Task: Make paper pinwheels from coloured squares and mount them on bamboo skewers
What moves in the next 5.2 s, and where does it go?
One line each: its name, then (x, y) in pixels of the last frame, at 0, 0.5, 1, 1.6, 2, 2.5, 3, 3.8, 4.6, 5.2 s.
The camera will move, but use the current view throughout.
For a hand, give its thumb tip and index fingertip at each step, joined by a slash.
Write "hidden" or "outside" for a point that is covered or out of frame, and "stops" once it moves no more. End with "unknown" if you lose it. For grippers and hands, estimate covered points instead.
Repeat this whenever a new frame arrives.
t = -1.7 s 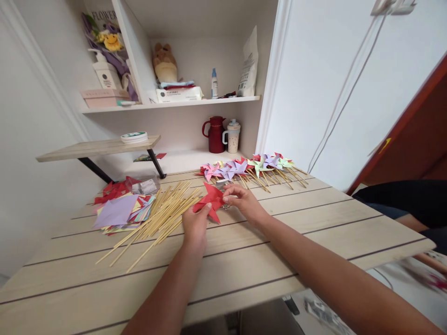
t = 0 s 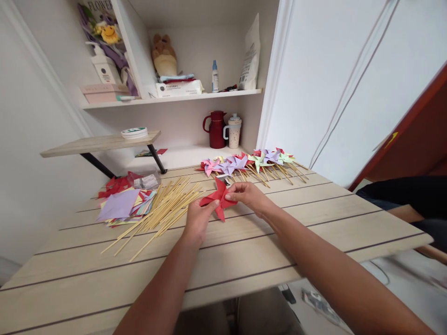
red paper pinwheel: (219, 198) (221, 198) (222, 193) (219, 192) (217, 193) (217, 194) (218, 194) (219, 189) (209, 191) (203, 189)
left hand: (221, 201)/(218, 198) (223, 202)/(221, 199) (226, 201)/(222, 197) (224, 197)/(221, 194) (220, 197)/(218, 195) (219, 198)/(218, 197) (222, 198)/(220, 196) (223, 196)/(220, 194) (209, 193)/(207, 196) (203, 192)/(200, 195)
right hand: (224, 197)/(229, 198) (222, 199)/(227, 200) (223, 194)/(228, 196) (220, 195)/(226, 197) (220, 191)/(226, 197) (221, 192)/(225, 197) (221, 194)/(227, 197) (223, 190)/(225, 193) (236, 176)/(233, 181) (228, 208)/(227, 208)

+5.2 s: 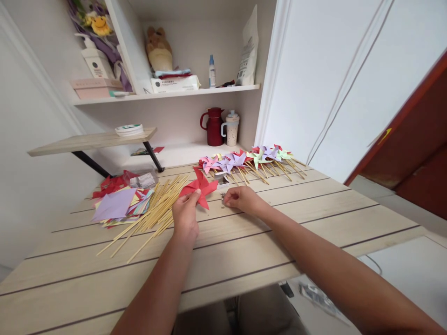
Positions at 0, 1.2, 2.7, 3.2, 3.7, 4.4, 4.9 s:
red paper pinwheel: (201, 187) (203, 188) (214, 188) (214, 187) (214, 187) (216, 186) (217, 186)
small metal pin: (224, 204) (223, 207) (218, 196) (219, 196) (218, 193) hidden hidden
left hand: (201, 190)/(199, 193) (205, 191)/(201, 196) (214, 192)/(214, 190) stops
right hand: (228, 206)/(226, 206) (227, 209)/(224, 211) (218, 195)/(223, 198) (220, 194)/(223, 196) (219, 192)/(222, 194) (218, 190)/(223, 169) (218, 191)/(220, 188)

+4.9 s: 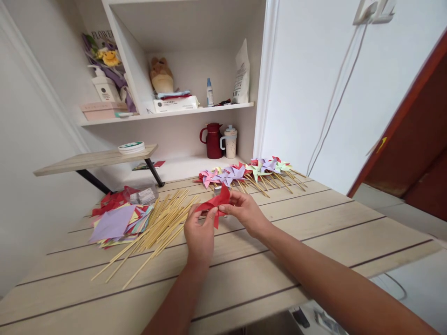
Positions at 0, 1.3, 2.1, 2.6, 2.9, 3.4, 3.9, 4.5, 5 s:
red paper pinwheel: (217, 202) (221, 212) (229, 202) (232, 199) (233, 198) (236, 195) (242, 187) stops
left hand: (215, 207)/(215, 206) (212, 214)/(219, 211) (193, 206)/(203, 206) (188, 206)/(197, 206) (189, 206)/(198, 209) (170, 192)/(173, 193) (172, 192)/(169, 195) (172, 204)/(171, 203) (176, 197)/(176, 201)
right hand: (218, 207)/(220, 204) (223, 207)/(222, 210) (228, 201)/(231, 202) (230, 198)/(233, 198) (232, 197)/(235, 196) (235, 193)/(236, 194) (241, 186)/(243, 186) stops

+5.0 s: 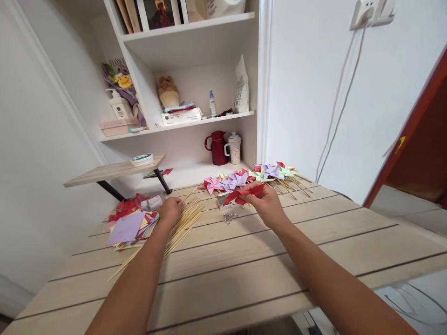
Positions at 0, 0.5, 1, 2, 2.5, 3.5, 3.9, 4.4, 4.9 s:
red paper pinwheel: (242, 195) (238, 197) (236, 201) (228, 215) (228, 216) (230, 213) stops
bamboo skewer: (183, 200) (174, 212) (193, 231) (202, 231) (202, 231) (206, 227) (206, 227) (200, 224) (187, 216)
left hand: (183, 204)/(183, 208) (175, 211)/(175, 216) (200, 220)/(202, 220) (206, 226)/(210, 217) (205, 226)/(210, 237) (208, 228)/(213, 237) (208, 229)/(212, 236) (202, 222)/(206, 226) (196, 209)/(199, 215)
right hand: (240, 193)/(243, 193) (238, 196)/(241, 196) (235, 200)/(237, 201) (226, 214)/(229, 215) (226, 214)/(229, 216) (228, 212)/(231, 212) (228, 213)/(231, 213) (228, 212)/(232, 211) (229, 209)/(231, 209)

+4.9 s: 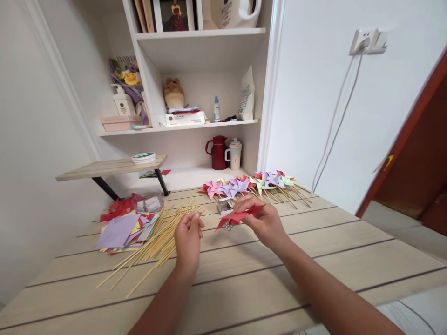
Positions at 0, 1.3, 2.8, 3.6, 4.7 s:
red paper pinwheel: (237, 217) (225, 223) (226, 230) stops
bamboo skewer: (189, 219) (209, 220) (218, 222) stops
left hand: (199, 212)/(201, 219) (211, 225)/(212, 222) (208, 231)/(218, 222) (209, 234)/(220, 222) (213, 230)/(223, 222)
right hand: (237, 214)/(239, 214) (229, 216)/(225, 218) (230, 221)/(227, 222) stops

